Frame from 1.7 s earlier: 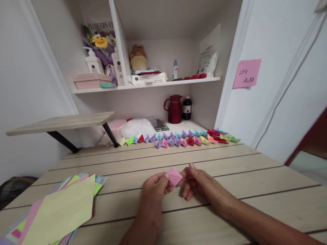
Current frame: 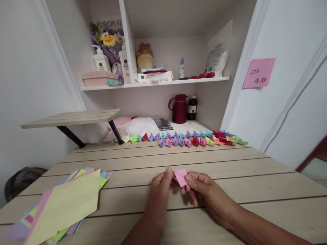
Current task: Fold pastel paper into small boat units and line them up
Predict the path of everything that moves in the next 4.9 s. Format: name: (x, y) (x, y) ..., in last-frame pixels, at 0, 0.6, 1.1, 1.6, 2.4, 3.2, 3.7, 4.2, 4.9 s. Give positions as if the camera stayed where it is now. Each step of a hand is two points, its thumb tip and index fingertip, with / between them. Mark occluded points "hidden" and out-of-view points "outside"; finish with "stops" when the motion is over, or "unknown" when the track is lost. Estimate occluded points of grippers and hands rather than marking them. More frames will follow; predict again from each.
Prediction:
pink origami paper boat: (181, 178) (190, 180) (186, 182) (184, 185) (184, 185) (185, 189) (184, 187) (170, 179) (183, 187)
left hand: (175, 170)/(182, 176) (184, 177)/(181, 178) (182, 180)/(182, 186) (182, 182)/(180, 178) (181, 180)/(185, 182) (178, 184)/(183, 190) (179, 187)/(185, 191) (166, 177)/(169, 178) (178, 185)/(182, 190)
right hand: (185, 178)/(187, 192) (186, 175)/(190, 192) (189, 176)/(186, 174) (185, 182)/(187, 188) (185, 181)/(188, 188) (185, 183)/(185, 183) (187, 185)/(186, 189) (189, 179)/(190, 183) (187, 185)/(184, 188)

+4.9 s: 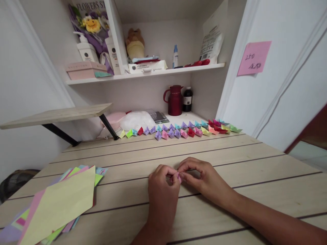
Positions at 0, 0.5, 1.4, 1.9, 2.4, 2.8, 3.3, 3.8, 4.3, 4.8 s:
left hand: (174, 176)/(178, 180) (175, 177)/(178, 179) (172, 180)/(175, 175) (174, 182)/(178, 176) (174, 183)/(177, 176) (173, 185)/(176, 178) (172, 182)/(175, 179) (171, 178)/(175, 179) (169, 179)/(174, 180) (174, 182)/(176, 179)
right hand: (182, 175)/(179, 178) (185, 177)/(186, 181) (185, 177)/(183, 179) (184, 170)/(181, 172) (182, 175)/(178, 178) (181, 178)/(176, 177) (181, 177)/(177, 178) (180, 177)/(174, 171) (183, 176)/(182, 178) (182, 177)/(176, 173)

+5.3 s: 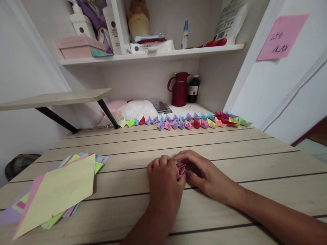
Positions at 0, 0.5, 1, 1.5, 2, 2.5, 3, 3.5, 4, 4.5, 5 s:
left hand: (180, 174)/(178, 174) (176, 174)/(179, 172) (177, 174)/(180, 174) (176, 174)/(180, 174) (177, 172)/(178, 170) (177, 175)/(178, 171) (175, 178)/(179, 173) (177, 175)/(180, 173) (173, 167)/(177, 172) (181, 175)/(180, 165) (183, 178)/(183, 174)
right hand: (190, 173)/(175, 161) (191, 169)/(180, 166) (191, 174)/(183, 170) (190, 174)/(185, 171) (188, 178)/(182, 174) (186, 174)/(182, 174) (185, 173)/(181, 173) (185, 173)/(180, 173) (187, 169)/(183, 172) stops

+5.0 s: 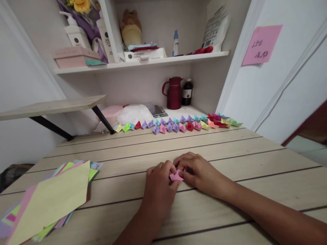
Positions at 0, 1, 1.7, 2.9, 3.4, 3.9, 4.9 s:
pink origami paper boat: (176, 176) (177, 178) (176, 174) (180, 163) (177, 165) (178, 162) (180, 168)
left hand: (177, 182)/(177, 177) (177, 183)/(181, 181) (175, 175)/(174, 179) (173, 169)/(171, 174) (171, 165)/(164, 161) (173, 167)/(165, 158) (179, 168)/(180, 178)
right hand: (182, 174)/(179, 176) (182, 173)/(183, 178) (178, 169)/(180, 175) (178, 168)/(185, 158) (179, 166)/(177, 148) (179, 163)/(179, 146) (183, 152)/(174, 151)

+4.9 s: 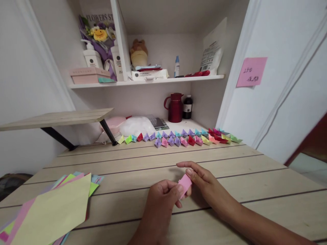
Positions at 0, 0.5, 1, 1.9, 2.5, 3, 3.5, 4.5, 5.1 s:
pink origami paper boat: (184, 185) (177, 176) (183, 183) (179, 183) (180, 180) (175, 178) (175, 179) stops
left hand: (184, 185)/(184, 197) (178, 179)/(182, 191) (186, 186)/(186, 201) (183, 184)/(184, 198) (181, 182)/(182, 197) (172, 182)/(171, 190) (172, 183)/(172, 189) (171, 178)/(172, 181) (171, 192)/(173, 179)
right hand: (187, 169)/(178, 166) (191, 173)/(185, 194) (189, 173)/(188, 200) (180, 182)/(184, 203) (179, 196)/(181, 210) (183, 182)/(180, 166) (188, 166)/(191, 181) (184, 177)/(186, 181) (185, 176)/(183, 178)

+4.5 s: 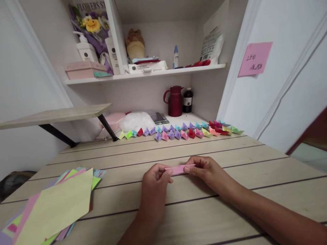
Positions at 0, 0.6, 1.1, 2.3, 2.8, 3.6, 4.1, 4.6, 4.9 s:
pink origami paper boat: (178, 170) (178, 171) (178, 172) (183, 181) (185, 180) (186, 183) (176, 171) (180, 174) (180, 176)
left hand: (171, 170)/(172, 173) (171, 183)/(173, 171) (170, 183)/(176, 179) (169, 183)/(181, 189) (175, 185)/(182, 185) (178, 186)/(182, 187) (169, 181)/(173, 182) (173, 183)/(177, 183) (173, 183)/(178, 184)
right hand: (184, 168)/(186, 172) (185, 168)/(183, 169) (188, 170)/(183, 165) (187, 178)/(183, 171) (188, 181)/(187, 180) (185, 178)/(185, 184) (189, 176)/(181, 161) (189, 170)/(183, 168) (189, 171)/(185, 171)

